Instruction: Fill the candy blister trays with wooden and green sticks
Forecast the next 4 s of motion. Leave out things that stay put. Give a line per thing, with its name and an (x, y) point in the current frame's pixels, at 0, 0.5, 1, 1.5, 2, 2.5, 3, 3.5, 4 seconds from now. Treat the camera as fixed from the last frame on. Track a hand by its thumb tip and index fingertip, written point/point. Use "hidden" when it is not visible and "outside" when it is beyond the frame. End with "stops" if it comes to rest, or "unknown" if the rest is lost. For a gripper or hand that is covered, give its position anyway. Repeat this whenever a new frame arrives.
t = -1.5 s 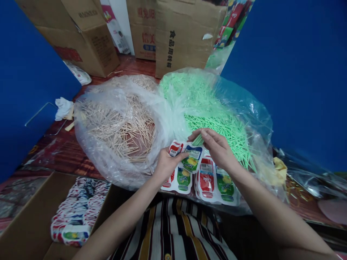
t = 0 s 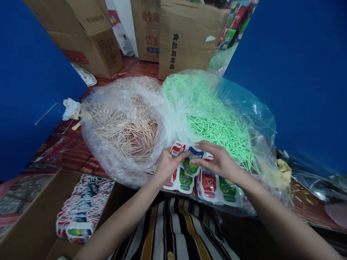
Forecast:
red and green candy blister tray: (187, 157) (195, 155) (219, 178) (216, 183) stops
red and green candy blister tray: (179, 179) (179, 179) (179, 179) (179, 179) (171, 177) (161, 178) (128, 172) (96, 166) (107, 164)
left hand: (190, 152)/(188, 152) (193, 156)/(191, 152) (206, 168)/(200, 165) (167, 162)/(164, 166) (167, 163)/(163, 166) (168, 160)/(167, 164) (156, 157)/(159, 161) (137, 158)/(140, 158) (142, 160)/(145, 162)
right hand: (193, 163)/(192, 150) (203, 159)/(203, 150) (227, 176)/(239, 159) (225, 164)/(224, 155) (190, 158)/(186, 154) (175, 155)/(173, 156) (154, 143)/(158, 147) (142, 122)/(147, 121) (140, 133)/(141, 130)

